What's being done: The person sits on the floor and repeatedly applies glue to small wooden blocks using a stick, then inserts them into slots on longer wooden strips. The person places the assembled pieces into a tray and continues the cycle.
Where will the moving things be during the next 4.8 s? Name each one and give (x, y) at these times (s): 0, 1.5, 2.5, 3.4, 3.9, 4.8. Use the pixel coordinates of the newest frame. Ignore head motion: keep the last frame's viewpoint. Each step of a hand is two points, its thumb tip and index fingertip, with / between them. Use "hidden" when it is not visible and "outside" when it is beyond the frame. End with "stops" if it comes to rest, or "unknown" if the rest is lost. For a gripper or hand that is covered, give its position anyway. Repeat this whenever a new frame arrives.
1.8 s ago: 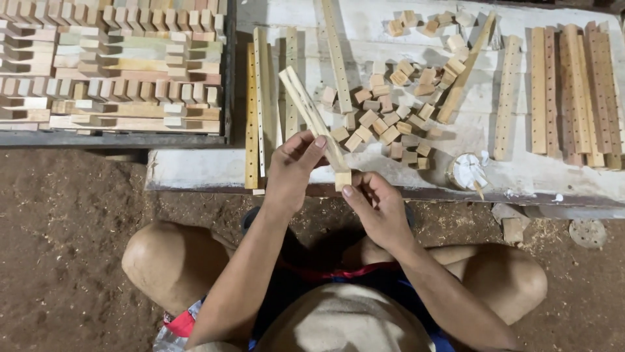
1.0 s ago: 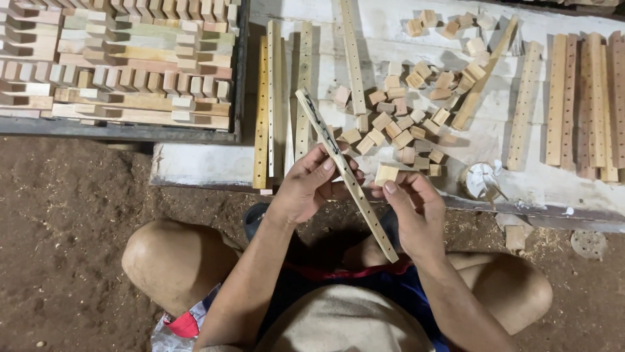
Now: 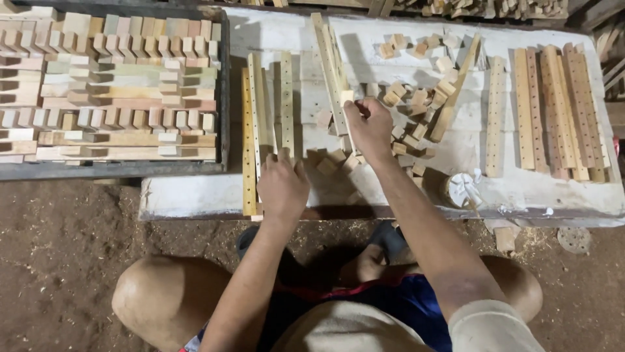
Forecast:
pale wooden strip with dark streak: (341, 88) (360, 120) stops
pale greenish wooden strip with holes: (287, 108) (347, 190) (425, 271) (419, 267) stops
small pale wooden block: (347, 98) (365, 186) (413, 251) (405, 246) stops
left hand: (298, 163)/(287, 155) (341, 207)/(342, 204) (415, 267)/(407, 226) (409, 253)/(402, 229) (415, 258)/(401, 227) (413, 254)/(403, 235)
right hand: (342, 105)/(350, 107) (368, 194)/(378, 191) (414, 259)/(425, 257) (407, 252)/(416, 248) (410, 250)/(413, 255) (409, 249)/(410, 250)

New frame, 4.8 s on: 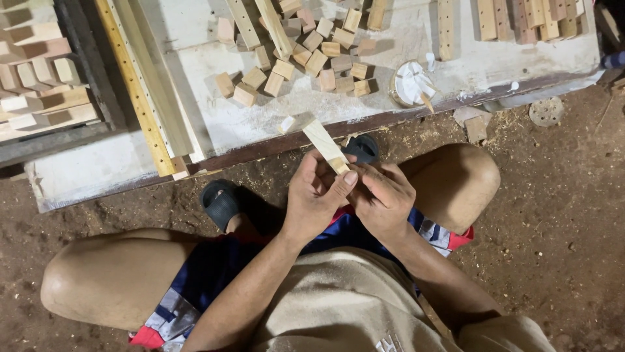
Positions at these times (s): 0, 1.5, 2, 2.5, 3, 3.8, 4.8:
pale greenish wooden strip with holes: (352, 186) (347, 184) (339, 175) (309, 199) (297, 167) (284, 176) (339, 192)
small pale wooden block: (340, 166) (337, 167) (322, 160) (279, 239) (320, 199) (322, 204) hidden
small wooden block with glued end: (287, 124) (287, 124) (287, 124) (287, 124) (298, 120) (317, 113) (324, 179)
left hand: (353, 173)/(342, 154) (329, 165)/(336, 147) (333, 162)/(323, 150) (250, 182)/(283, 182) (310, 191)/(299, 205) (276, 173)/(268, 151) (335, 190)/(325, 153)
right hand: (345, 169)/(347, 170) (344, 170)/(350, 168) (332, 167)/(337, 157) (333, 189)/(316, 179) (303, 170)/(307, 178) (320, 131)/(329, 111) (330, 178)/(335, 178)

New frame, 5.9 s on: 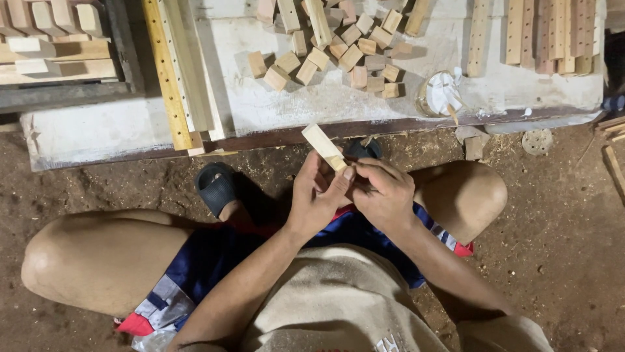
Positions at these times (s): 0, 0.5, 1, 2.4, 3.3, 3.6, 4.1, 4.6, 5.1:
pale greenish wooden strip with holes: (355, 183) (354, 183) (354, 183) (353, 178) (352, 178) (351, 179) (348, 177) (267, 146) (89, 31)
small pale wooden block: hidden hidden hidden hidden hidden hidden hidden (309, 190) (182, 72)
small wooden block with glued end: (338, 163) (336, 164) (335, 165) (336, 158) (334, 158) (333, 158) (325, 146) (226, 95) outside
left hand: (341, 170)/(335, 148) (348, 172)/(336, 145) (347, 172)/(336, 146) (349, 170)/(339, 138) (344, 166)/(335, 141) (343, 167)/(335, 142) (337, 157)/(327, 133) (242, 92)/(233, 98) outside
right hand: (348, 166)/(355, 166) (353, 169)/(354, 168) (351, 172)/(355, 176) (354, 169)/(350, 161) (350, 170)/(348, 162) (350, 171)/(348, 163) (342, 174)/(348, 150) (282, 164)/(295, 146) (116, 63)/(119, 35)

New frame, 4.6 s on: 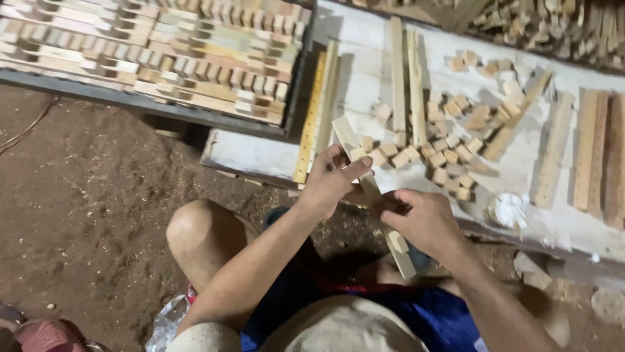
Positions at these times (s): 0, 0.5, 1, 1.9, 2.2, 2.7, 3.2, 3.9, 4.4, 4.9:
pale greenish wooden strip with holes: (374, 198) (302, 98) (275, 87) outside outside outside outside hidden hidden hidden
small pale wooden block: (395, 242) (343, 133) (316, 117) hidden hidden hidden hidden hidden hidden hidden
small wooden block with glued end: (358, 155) (272, 63) (239, 50) outside outside outside outside hidden hidden hidden
left hand: (382, 156)/(368, 158) (270, 65)/(275, 70) (251, 70)/(254, 67) (151, 18)/(154, 10) outside outside outside outside (247, 25)/(238, 7) (433, 164)/(441, 141)
right hand: (376, 216)/(388, 207) (308, 118)/(314, 104) (281, 113)/(287, 94) (209, 4)/(208, 6) outside outside outside outside (309, 49)/(311, 61) (497, 161)/(513, 184)

